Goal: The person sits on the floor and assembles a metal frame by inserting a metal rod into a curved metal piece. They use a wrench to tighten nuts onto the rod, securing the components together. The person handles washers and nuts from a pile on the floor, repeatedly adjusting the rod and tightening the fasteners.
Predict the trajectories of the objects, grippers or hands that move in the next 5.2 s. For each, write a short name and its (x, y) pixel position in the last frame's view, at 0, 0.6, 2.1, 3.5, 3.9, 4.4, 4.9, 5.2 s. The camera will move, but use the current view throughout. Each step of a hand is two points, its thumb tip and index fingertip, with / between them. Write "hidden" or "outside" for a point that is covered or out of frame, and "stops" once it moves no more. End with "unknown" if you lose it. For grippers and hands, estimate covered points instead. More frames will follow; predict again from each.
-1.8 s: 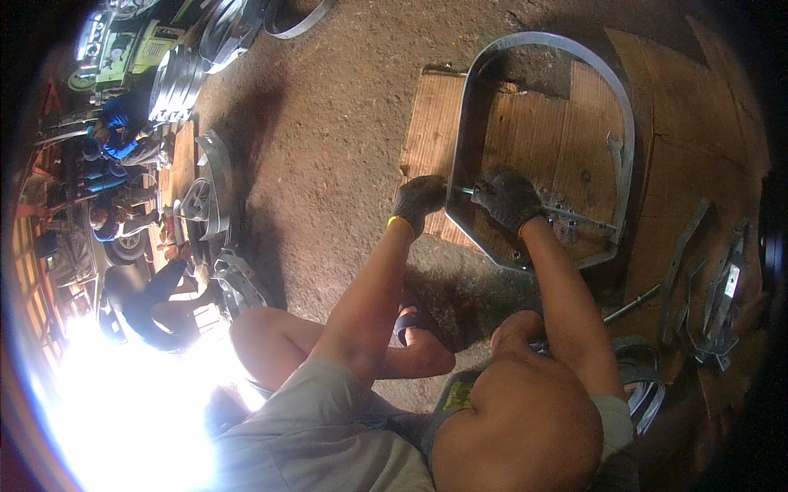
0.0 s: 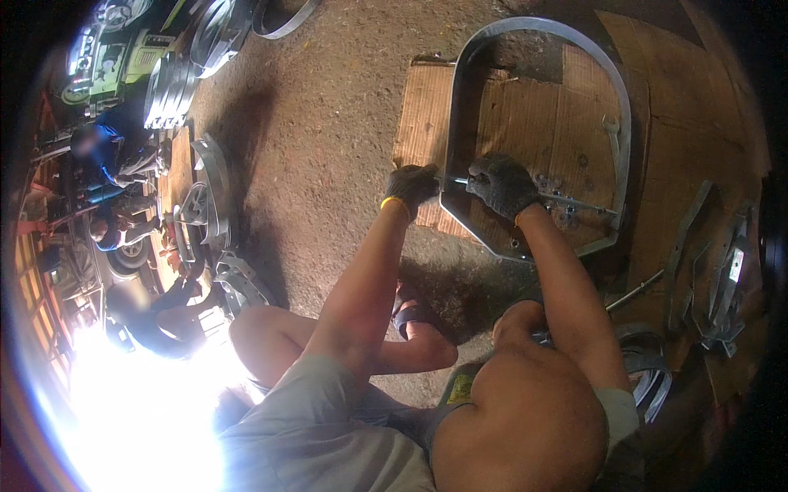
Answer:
left hand: (438, 173)/(436, 177) (440, 174)/(445, 171) (441, 176)/(444, 170) (445, 168)/(450, 179) (453, 192)/(452, 186) (451, 191)/(451, 187) (451, 190)/(449, 184) (452, 184)/(453, 181)

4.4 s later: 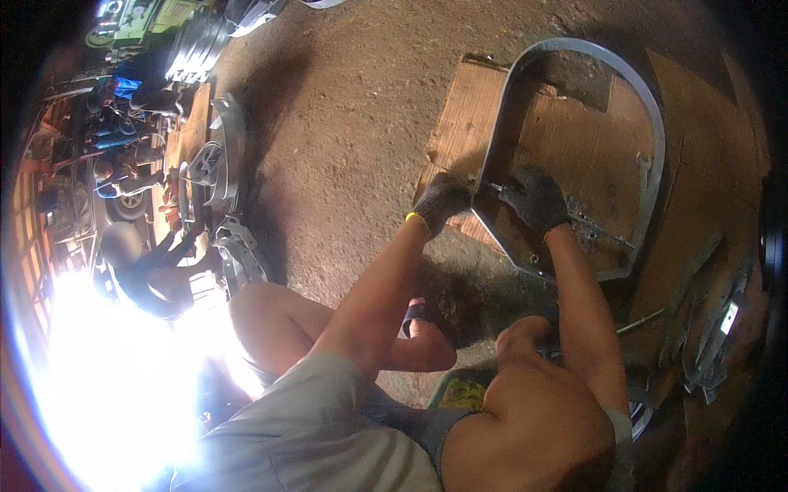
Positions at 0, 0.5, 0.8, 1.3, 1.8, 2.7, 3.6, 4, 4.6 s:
left hand: (474, 193)/(474, 188) (474, 191)/(471, 185) (477, 186)/(477, 183) (467, 186)/(470, 184) (475, 182)/(472, 179) (473, 174)/(474, 178) (479, 189)/(478, 194) stops
right hand: (506, 192)/(516, 180) (505, 193)/(513, 177) (514, 190)/(518, 177) (514, 184)/(513, 173) (518, 187)/(518, 177) (518, 183)/(525, 166) (506, 182)/(513, 160) (511, 181)/(517, 154) (508, 187)/(508, 160)

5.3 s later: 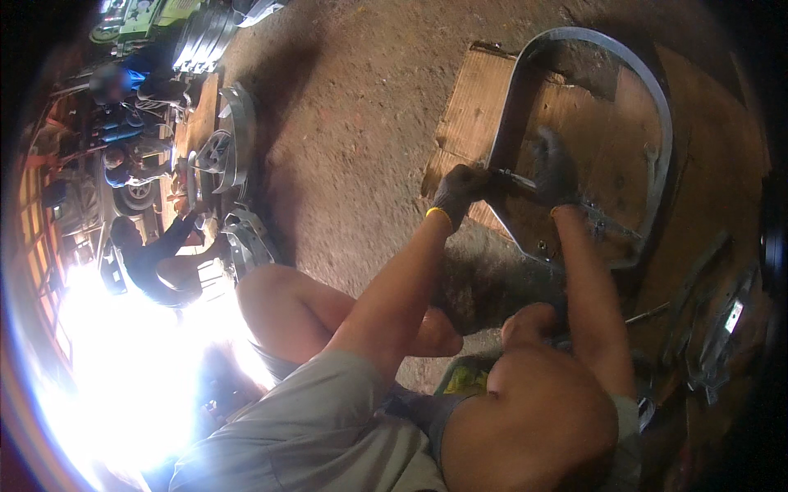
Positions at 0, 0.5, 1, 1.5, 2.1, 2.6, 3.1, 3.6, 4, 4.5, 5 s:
right hand: (521, 159)/(528, 131) (510, 163)/(522, 136) (509, 166)/(520, 136) (504, 170)/(520, 138) (508, 166)/(516, 137) (502, 171)/(504, 153) (502, 165)/(509, 136) (501, 166)/(510, 137) (500, 166)/(511, 138) (509, 157)/(520, 132) (500, 175)/(504, 168)

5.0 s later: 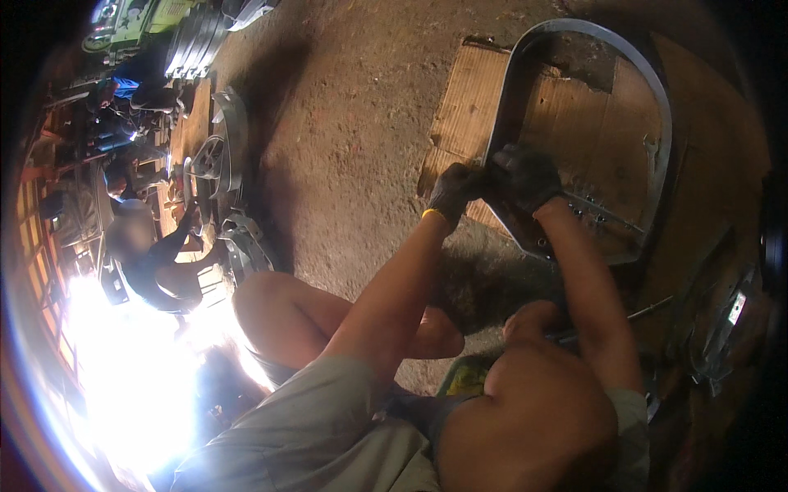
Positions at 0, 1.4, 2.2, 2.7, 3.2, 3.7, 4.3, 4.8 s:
left hand: (483, 171)/(480, 175) (468, 163)/(470, 157) (475, 163)/(474, 167) (468, 173)/(470, 168) (472, 158)/(477, 169) (576, 203)/(575, 186) (483, 178)/(462, 164) (478, 161)/(472, 152)
right hand: (497, 172)/(501, 164) (646, 234)/(644, 223) (641, 235)/(646, 226) (641, 236)/(644, 228) (645, 232)/(640, 225) (629, 224)/(648, 223) stops

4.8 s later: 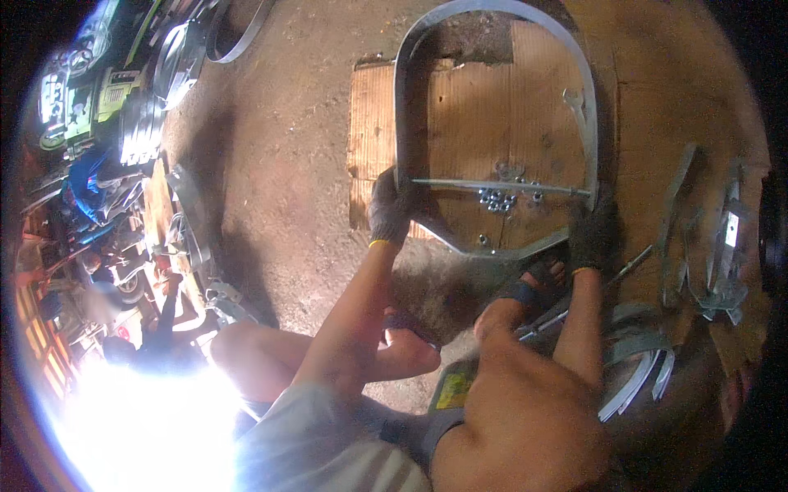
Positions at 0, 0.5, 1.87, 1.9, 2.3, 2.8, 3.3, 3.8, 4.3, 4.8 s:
right hand: (574, 193)/(599, 179) (570, 190)/(598, 179) (573, 194)/(599, 177) (574, 194)/(600, 179) (575, 195)/(600, 180) (577, 191)/(604, 179) (577, 196)/(598, 186) (582, 188)/(599, 180) (589, 192)/(600, 178) (597, 186)/(593, 185)

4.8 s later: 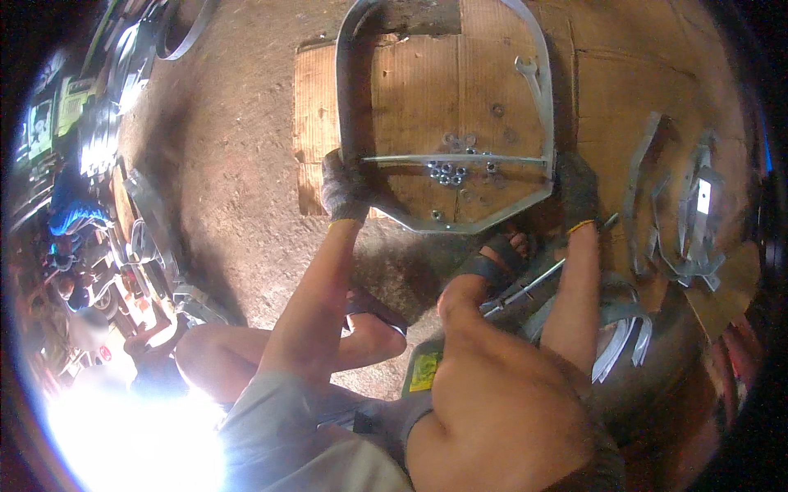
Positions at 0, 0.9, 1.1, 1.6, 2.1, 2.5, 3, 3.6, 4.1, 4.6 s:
D-shaped metal band frame: (446, 107) (448, 101) (446, 97) (448, 101) (445, 101) (450, 101) (447, 103) outside outside (462, 90)
threaded metal rod: (452, 157) (451, 157) (451, 156) (457, 160) (457, 160) (455, 161) (443, 157) outside (397, 17) (458, 145)
left hand: (356, 154)/(345, 155) (358, 172)/(327, 160) (354, 154)/(332, 146) (355, 157)/(342, 152) (482, 240)/(477, 225) (529, 218)/(516, 213) (504, 247)/(496, 217) unknown
right hand: (563, 158)/(559, 157) (564, 160)/(569, 157) (564, 157)/(570, 151) (567, 163)/(572, 153) (571, 157)/(571, 142) (575, 167)/(578, 160) (558, 164)/(573, 157) (478, 123)/(447, 131) (529, 81)/(525, 83) (580, 145)/(585, 138)

